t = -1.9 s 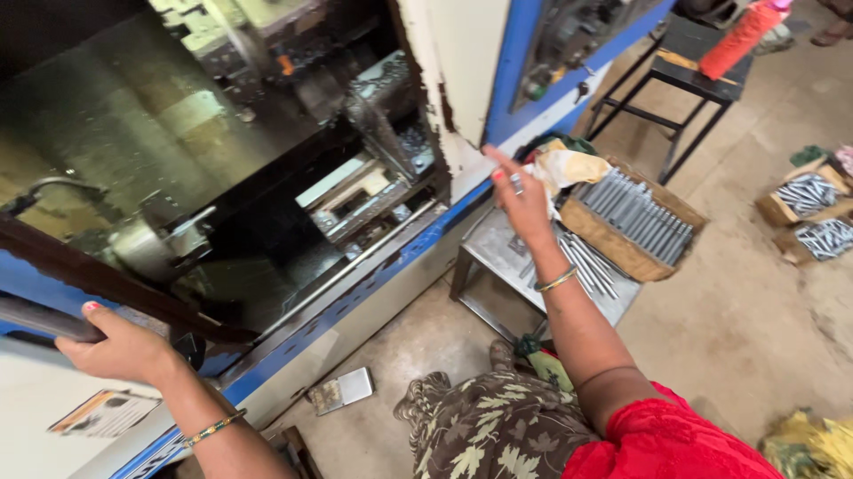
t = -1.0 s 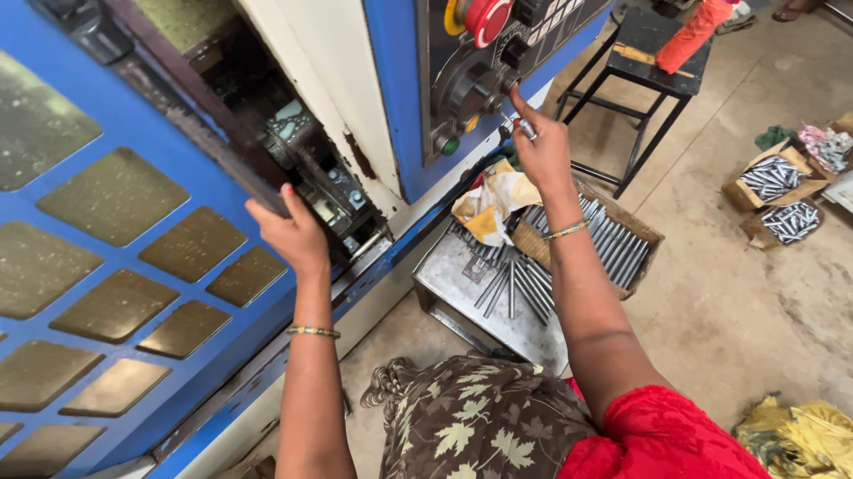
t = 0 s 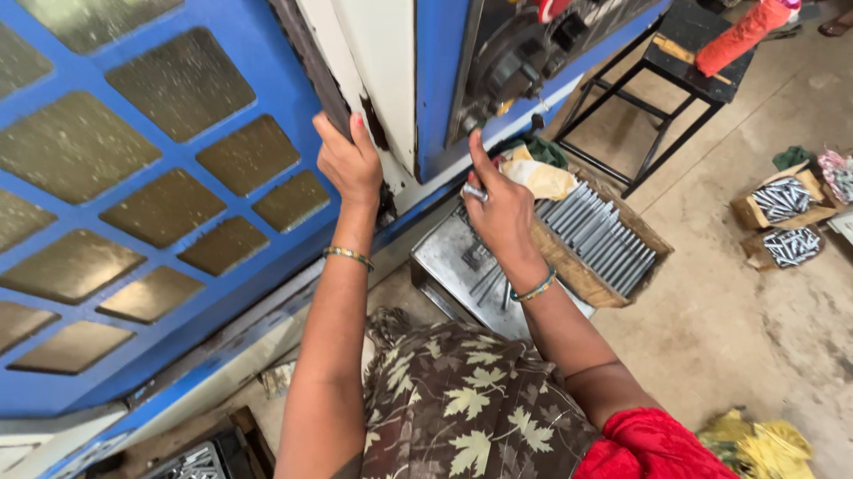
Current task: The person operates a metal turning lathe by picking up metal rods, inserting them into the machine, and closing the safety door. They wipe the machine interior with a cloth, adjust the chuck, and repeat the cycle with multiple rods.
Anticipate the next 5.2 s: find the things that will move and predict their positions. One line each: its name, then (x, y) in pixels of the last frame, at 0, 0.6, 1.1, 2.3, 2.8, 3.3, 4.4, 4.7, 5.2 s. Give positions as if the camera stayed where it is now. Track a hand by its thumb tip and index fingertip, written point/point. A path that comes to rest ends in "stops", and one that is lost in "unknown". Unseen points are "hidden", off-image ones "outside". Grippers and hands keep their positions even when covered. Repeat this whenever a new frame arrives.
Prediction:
blue sliding door with dark panes: (140, 166) (192, 201) (191, 201) (196, 198) (83, 166) stops
short steel rod: (475, 193) (500, 234) (543, 221) (574, 189) hidden hidden hidden hidden hidden
yellow, white and pink cloth: (537, 177) (537, 177) (537, 177) (537, 177) (467, 210) (375, 285) (184, 395) (128, 471) outside
left hand: (357, 113)/(333, 109) (357, 148)/(341, 147) (355, 150)/(345, 151) (357, 157)/(342, 156) (408, 236)/(400, 223) (365, 261)/(357, 270) (195, 391)/(193, 384) outside outside
right hand: (470, 182)/(472, 131) (511, 253)/(501, 227) (542, 233)/(546, 227) (565, 187)/(578, 170) (461, 184)/(473, 193) (423, 238)/(438, 239) (173, 306)/(168, 301) (158, 359)/(120, 364) outside

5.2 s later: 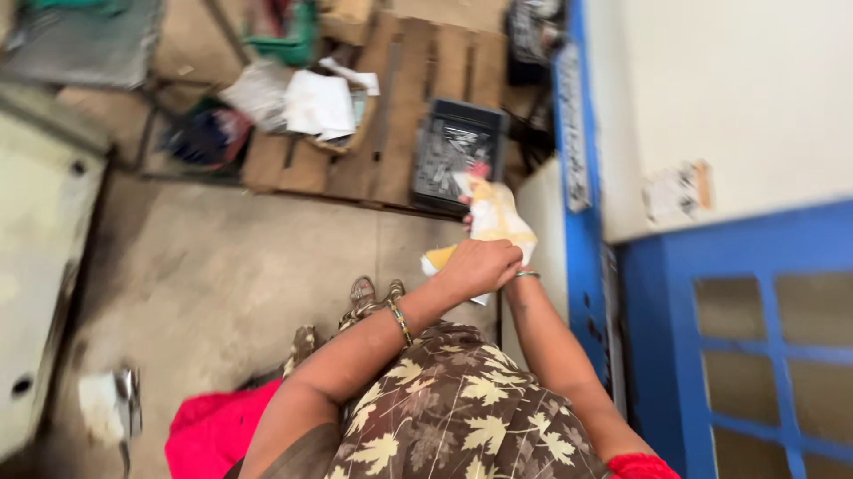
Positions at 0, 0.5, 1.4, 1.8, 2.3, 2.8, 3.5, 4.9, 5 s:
yellow, white and pink cloth: (493, 224) (358, 147) (77, 148) outside outside (27, 37) (77, 7) stops
left hand: (513, 264)/(508, 259) (335, 147)/(340, 148) (87, 142)/(74, 135) (32, 125)/(14, 126) outside outside outside outside outside
right hand: (489, 196)/(473, 184) (322, 133)/(316, 113) (57, 113)/(61, 134) outside outside (9, 17)/(28, 10) (68, 40)/(98, 39) outside outside

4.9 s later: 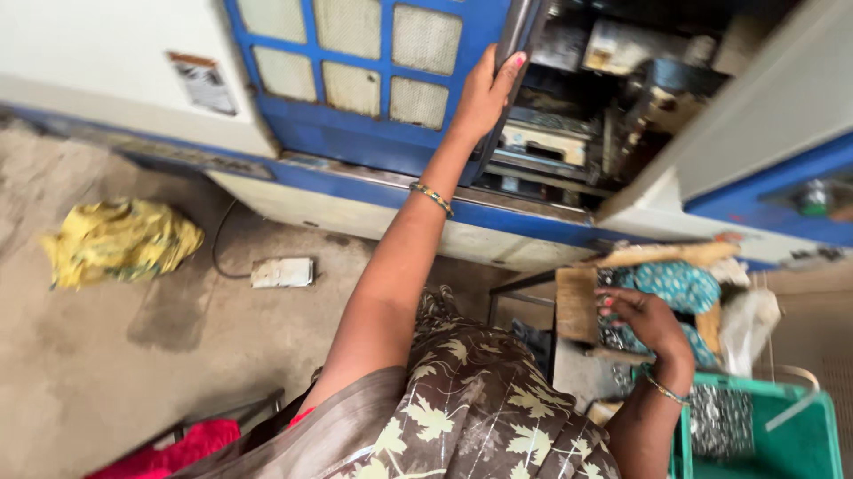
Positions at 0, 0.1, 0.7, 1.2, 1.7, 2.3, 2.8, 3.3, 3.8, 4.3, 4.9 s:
blue sliding door with pale panes: (367, 60) (366, 66) (312, 22) (302, 59) (266, 42) (225, 51) (178, 57) (147, 57) (135, 53) (144, 59) (143, 56)
small metal ring: hidden hidden (540, 190) (507, 177) (438, 135) (414, 59) (395, 48) (395, 49) (392, 45) (406, 43) (403, 57)
left hand: (523, 57)/(517, 55) (494, 41)/(484, 38) outside outside (241, 6)/(217, 16) (231, 22)/(213, 35) (223, 30)/(208, 53) (212, 58)/(157, 56) (212, 39)/(166, 35) (213, 22)/(187, 37) (215, 14)/(187, 23)
right hand: (612, 307)/(600, 295) (604, 282)/(593, 268) (544, 193)/(539, 182) (513, 180)/(510, 166) (443, 135)/(442, 138) (410, 58)/(412, 57) (391, 51)/(395, 47) (391, 57)/(395, 51) (389, 55)/(393, 48) (402, 48)/(405, 42) (385, 50)/(385, 50)

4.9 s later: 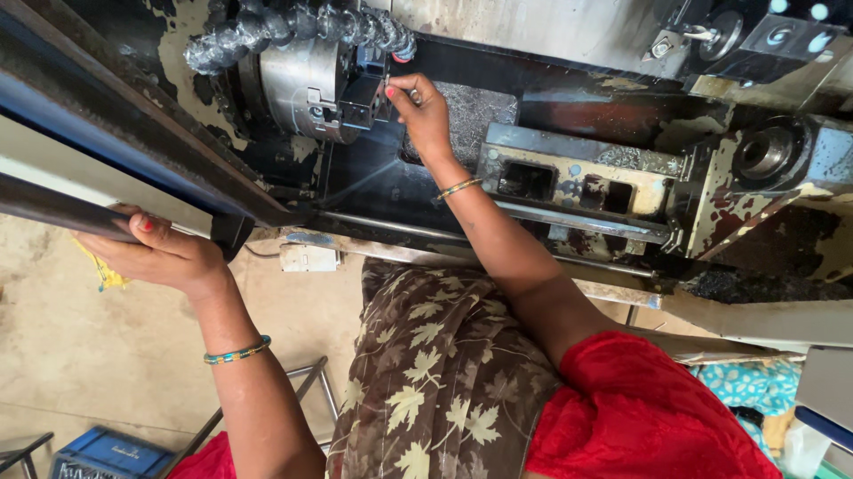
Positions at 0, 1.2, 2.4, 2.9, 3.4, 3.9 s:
blue sliding door with pale panes: (93, 140) (85, 161) (95, 174) (84, 173) (78, 168) (69, 108)
small metal ring: (413, 94) (382, 91) (385, 111) (385, 120) (383, 116) hidden
small machined metal ring: (386, 80) (410, 103) hidden hidden hidden hidden
left hand: (137, 224)/(112, 208) (124, 236)/(117, 225) (130, 239)/(116, 230) (131, 240)/(131, 234) (130, 239)/(125, 232) (118, 223)/(72, 210)
right hand: (389, 89)/(389, 86) (383, 98)/(389, 86) (387, 141)/(391, 99) (388, 140)/(393, 114) (385, 138)/(388, 105) (403, 118)/(399, 85)

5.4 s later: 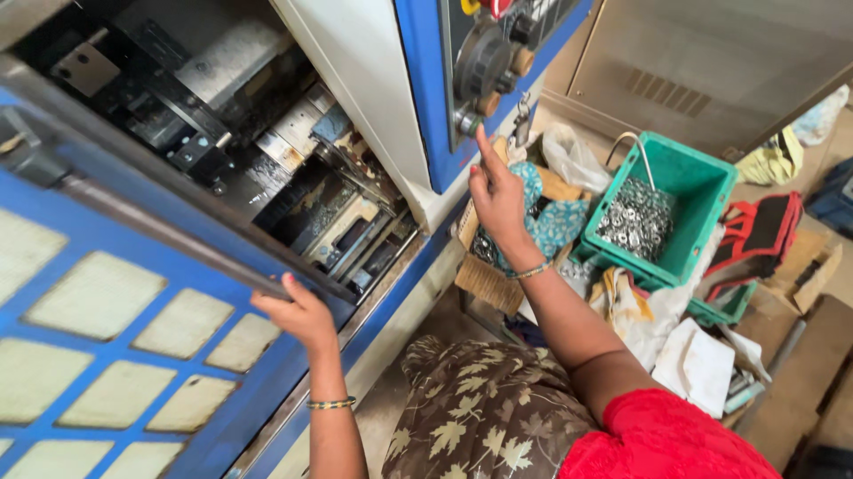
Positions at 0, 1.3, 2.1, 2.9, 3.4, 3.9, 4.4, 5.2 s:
yellow, white and pink cloth: (622, 301) (622, 301) (622, 301) (622, 301) (622, 301) (613, 299) (583, 290) (572, 297)
blue sliding door with pale panes: (120, 319) (138, 275) (359, 201) (359, 201) (359, 201) hidden hidden hidden
small machined metal ring: hidden hidden (499, 233) (512, 249) hidden hidden hidden hidden
left hand: (286, 276)/(268, 280) (401, 202)/(374, 201) (494, 231)/(496, 232) (499, 247)/(510, 245) (504, 250)/(509, 257) (523, 267)/(527, 262) (564, 286)/(570, 283) (620, 330)/(610, 327)
right hand: (477, 171)/(484, 128) (499, 226)/(484, 222) (509, 228)/(498, 217) (521, 249)/(522, 242) (677, 269)/(688, 278) (599, 313)/(604, 317) (556, 296)/(561, 300) outside/(693, 463)

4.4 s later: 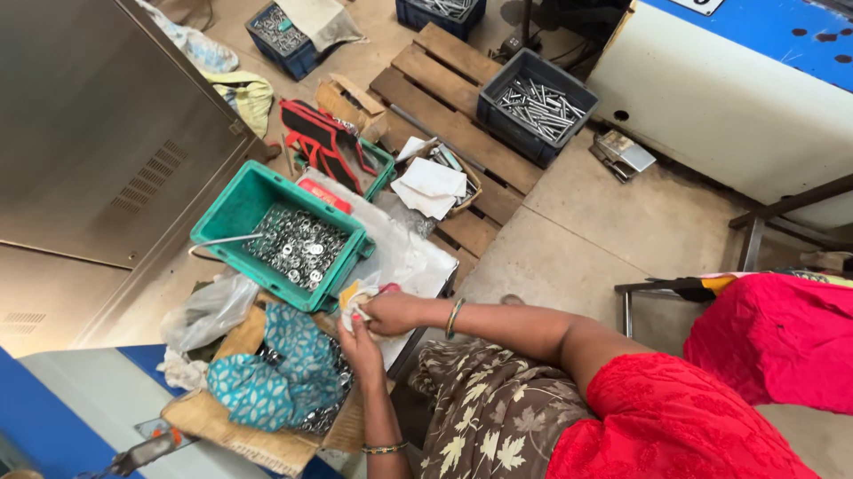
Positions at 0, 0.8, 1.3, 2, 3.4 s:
left hand: (355, 316)/(352, 307) (398, 261)/(396, 267) (457, 176)/(451, 165) (556, 61)/(551, 54) (830, 15)/(826, 15)
right hand: (366, 328)/(370, 320) (520, 236)/(504, 225) (606, 188)/(593, 177) (686, 86)/(687, 71) outside

